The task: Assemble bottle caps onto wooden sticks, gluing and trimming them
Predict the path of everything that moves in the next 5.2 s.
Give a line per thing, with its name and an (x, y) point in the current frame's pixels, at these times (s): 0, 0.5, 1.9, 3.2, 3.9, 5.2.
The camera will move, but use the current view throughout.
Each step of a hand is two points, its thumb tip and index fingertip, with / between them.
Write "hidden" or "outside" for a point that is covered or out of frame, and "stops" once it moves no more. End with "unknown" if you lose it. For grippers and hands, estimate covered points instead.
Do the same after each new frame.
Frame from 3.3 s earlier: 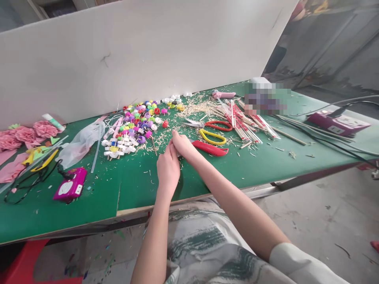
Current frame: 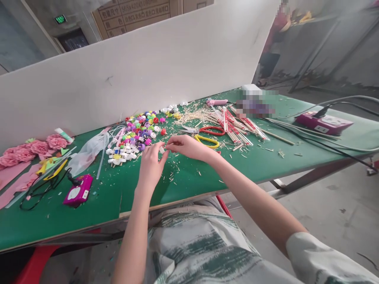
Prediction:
scissors with red and yellow handles: (202, 134) (198, 134) (195, 138) (187, 124) (175, 147) (177, 147)
white bottle cap on a wooden stick: (162, 149) (161, 143) (156, 142) (155, 143) (151, 140) (155, 141)
left hand: (167, 152)/(166, 146) (164, 143)/(162, 143) (159, 143)/(158, 142) (159, 143)/(157, 142) (154, 139)/(151, 141) (160, 141)/(156, 142)
right hand: (165, 146)/(167, 151) (196, 132)/(198, 131) (197, 143)/(198, 137) (189, 110)/(179, 128) (169, 148)/(181, 158) (167, 146)/(179, 154)

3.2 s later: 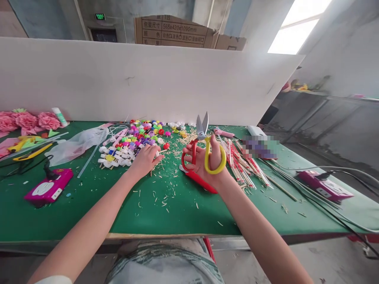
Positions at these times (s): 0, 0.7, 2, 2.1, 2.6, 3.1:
scissors with red and yellow handles: (203, 147) (183, 167) stops
white bottle cap on a wooden stick: (158, 154) (155, 149) (159, 152) (159, 153) (159, 150) (154, 145)
left hand: (162, 156)/(160, 154) (159, 150)/(154, 151) (165, 154)/(160, 153) (166, 154)/(160, 153) (165, 153)/(160, 152) (157, 145)/(153, 146)
right hand: (209, 133)/(192, 148) (176, 166)/(184, 180) (173, 163)/(182, 175) (172, 167)/(182, 176) (173, 168)/(184, 176) (175, 165)/(184, 175)

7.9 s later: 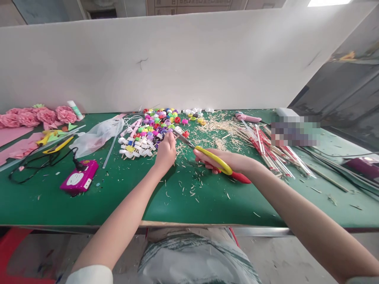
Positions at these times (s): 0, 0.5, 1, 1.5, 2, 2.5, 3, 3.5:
scissors with red and yellow handles: hidden (194, 149) (199, 146) (204, 147) (202, 148) (198, 151) stops
left hand: (173, 131)/(176, 139) (169, 127)/(170, 138) (181, 133)/(174, 130) (185, 138)/(179, 130) (183, 134)/(176, 130) (178, 131)/(175, 135) (177, 133)/(177, 138) (178, 136)/(178, 141)

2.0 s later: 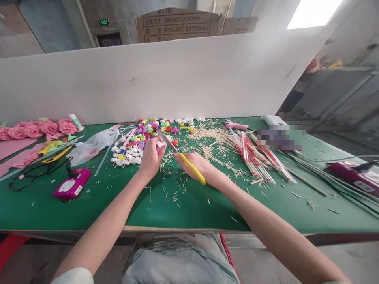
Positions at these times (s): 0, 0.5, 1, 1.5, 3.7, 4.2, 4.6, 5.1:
scissors with red and yellow handles: (182, 158) (181, 160) (180, 160) (179, 160) (185, 144) (185, 146) (186, 146) (181, 153)
white bottle cap on a wooden stick: (160, 144) (156, 145) (158, 144) (161, 143) hidden hidden hidden (166, 134)
left hand: (165, 145)/(161, 141) (161, 142)/(160, 146) (160, 144)/(161, 148) (160, 147)/(162, 151) unknown
right hand: (171, 156)/(188, 167) (168, 159)/(181, 167) (167, 159)/(181, 166) (167, 159)/(182, 167) (170, 150)/(170, 147) (171, 149)/(170, 147) (170, 146)/(169, 149) (167, 148)/(175, 158)

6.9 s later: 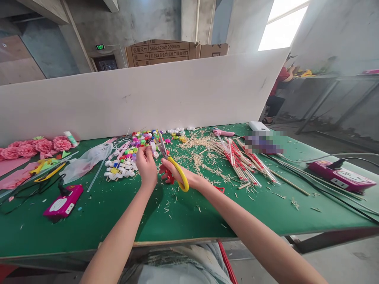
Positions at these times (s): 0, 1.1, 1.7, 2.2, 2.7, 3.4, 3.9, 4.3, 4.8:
left hand: (148, 143)/(151, 152) (153, 146)/(153, 155) (153, 146)/(154, 156) (154, 146)/(155, 155) (155, 147)/(155, 156) (154, 148)/(155, 157) (153, 148)/(155, 156) (155, 151)/(158, 157) (155, 152)/(158, 157)
right hand: (158, 157)/(159, 169) (159, 157)/(166, 168) (158, 158)/(169, 170) (159, 158)/(169, 170) (158, 159)/(163, 170) (160, 156)/(165, 171) (161, 158)/(169, 174) (163, 154)/(167, 172) (164, 157)/(171, 177)

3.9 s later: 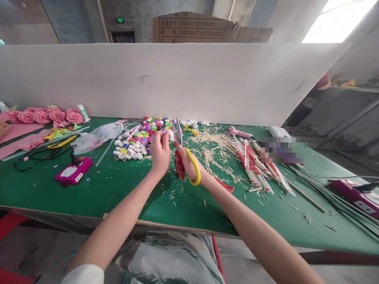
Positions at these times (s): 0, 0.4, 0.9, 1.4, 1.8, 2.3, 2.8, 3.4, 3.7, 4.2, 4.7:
left hand: (168, 131)/(167, 141) (169, 135)/(170, 142) (169, 135)/(171, 141) (164, 139)/(165, 142) (162, 140)/(165, 144) (164, 141)/(162, 146) (163, 141)/(162, 147) (163, 142)/(160, 151) stops
right hand: (175, 143)/(179, 161) (176, 139)/(177, 158) (177, 142)/(181, 164) (175, 142)/(173, 162) (174, 140)/(178, 163) (173, 143)/(181, 168) (171, 148)/(179, 162) (173, 144)/(183, 169) (171, 146)/(176, 164) stops

